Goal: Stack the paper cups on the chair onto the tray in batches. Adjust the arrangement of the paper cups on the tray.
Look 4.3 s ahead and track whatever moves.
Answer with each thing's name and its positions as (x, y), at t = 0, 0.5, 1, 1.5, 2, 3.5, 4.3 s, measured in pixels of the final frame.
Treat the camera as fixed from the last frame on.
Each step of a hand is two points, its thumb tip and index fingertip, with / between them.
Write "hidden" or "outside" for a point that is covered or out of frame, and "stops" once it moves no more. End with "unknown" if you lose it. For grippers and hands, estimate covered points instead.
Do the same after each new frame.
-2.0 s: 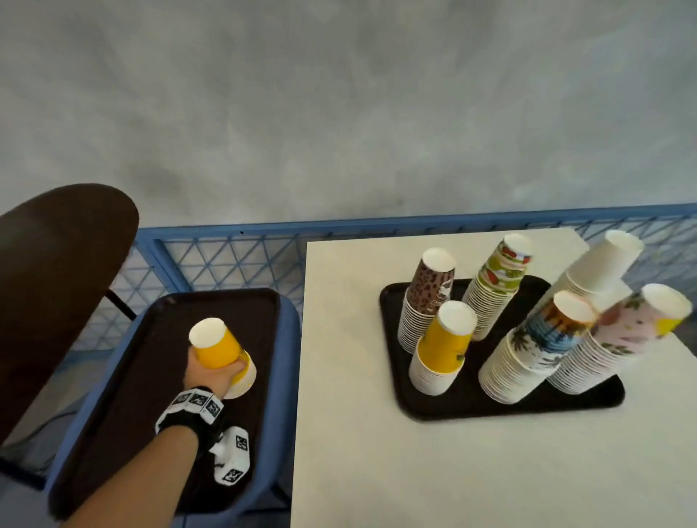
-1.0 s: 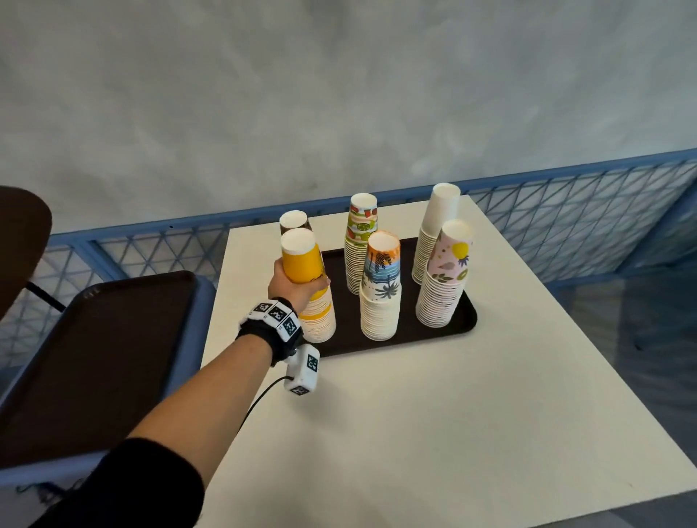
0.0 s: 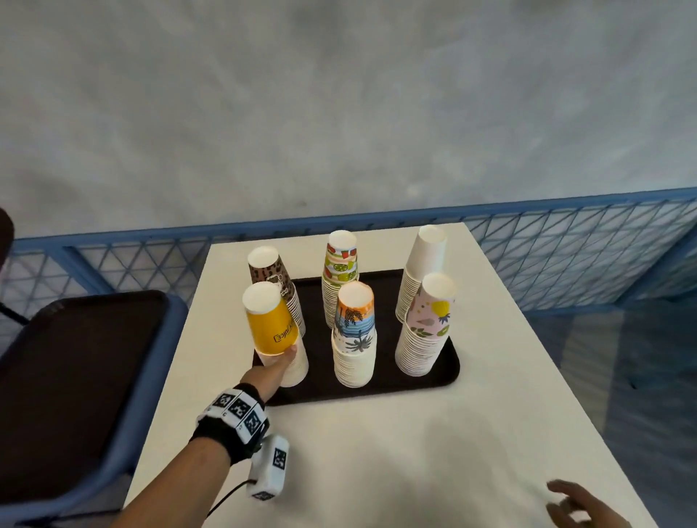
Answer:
yellow paper cup stack: hidden (270, 329) (270, 329) (270, 329) (270, 329) (270, 329) (334, 323)
palm beach print cup stack: (354, 334) (355, 333) (381, 325) (385, 319) stops
pink fruit print cup stack: (426, 324) (426, 324) (426, 324) (429, 328) (429, 328) (430, 319) (432, 310)
green and red patterned cup stack: (340, 272) (340, 272) (340, 272) (341, 273) (364, 255) (383, 242) (383, 242)
plain white paper cup stack: (421, 269) (421, 269) (421, 269) (421, 269) (418, 253) (416, 238) (416, 238)

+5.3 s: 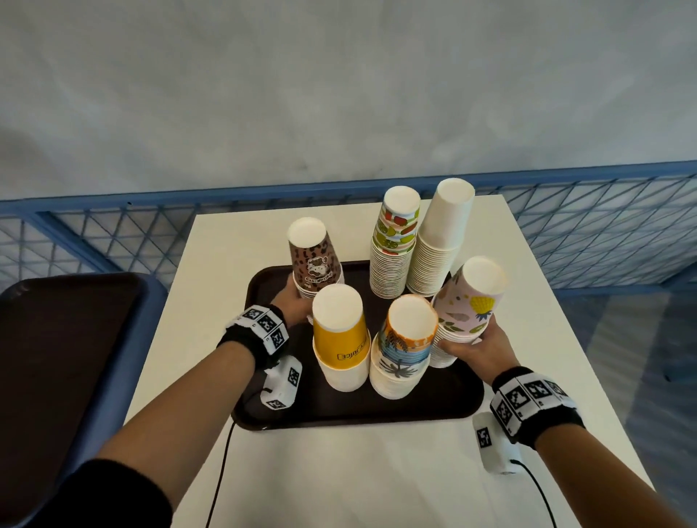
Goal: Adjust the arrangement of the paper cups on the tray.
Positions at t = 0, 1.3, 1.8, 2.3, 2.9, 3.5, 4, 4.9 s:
yellow paper cup stack: (342, 339) (342, 334) (341, 340) (387, 352) (408, 357) (408, 357) (408, 357) (428, 355)
palm beach print cup stack: (403, 347) (403, 347) (404, 360) (459, 361) (471, 324) (458, 308) (430, 287) (418, 287)
pink fruit print cup stack: (465, 310) (451, 311) (431, 307) (431, 307) (415, 286) (341, 312) (297, 255) (300, 249)
brown leopard print cup stack: (316, 267) (348, 249) stops
left hand: (336, 292)/(312, 270) (358, 374)/(326, 323) (358, 379)/(328, 329) (402, 398)/(369, 337) (392, 314)/(374, 271) (361, 335)/(341, 295) (311, 259)/(285, 238) (403, 377)/(401, 346)
right hand: (440, 345)/(459, 309) (415, 340)/(440, 301) (401, 403)/(431, 325) (428, 387)/(459, 342) (434, 353)/(464, 311) (432, 338)/(450, 298) (408, 321)/(429, 280) (426, 410)/(431, 350)

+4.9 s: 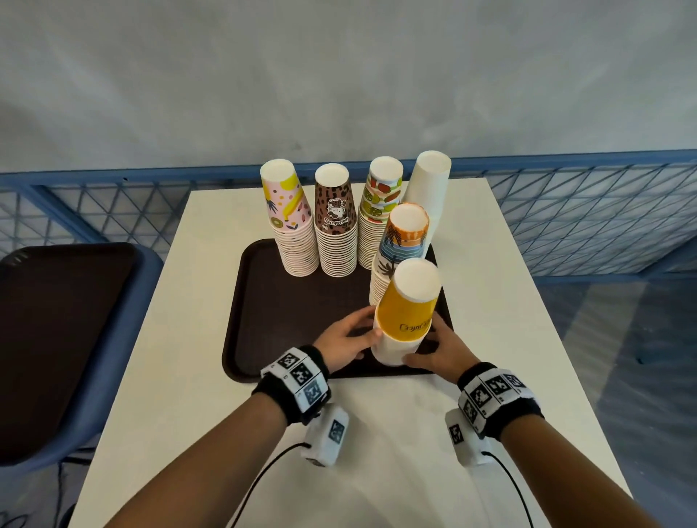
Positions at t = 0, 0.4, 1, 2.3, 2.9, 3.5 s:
yellow paper cup stack: (405, 312) (436, 306) (432, 299) (359, 286) (246, 274) (243, 253)
palm beach print cup stack: (397, 250) (398, 261) (357, 290) (246, 222) (228, 196) (228, 196)
left hand: (382, 330)/(382, 305) (403, 280)/(369, 239) (373, 309)/(349, 263) (270, 266)/(243, 253) (263, 295)/(237, 264) (253, 273)/(231, 243)
right hand: (402, 362)/(410, 310) (417, 343)/(441, 301) (415, 334)/(437, 295) (344, 324)/(359, 284) (255, 322)/(271, 275) (250, 299)/(271, 257)

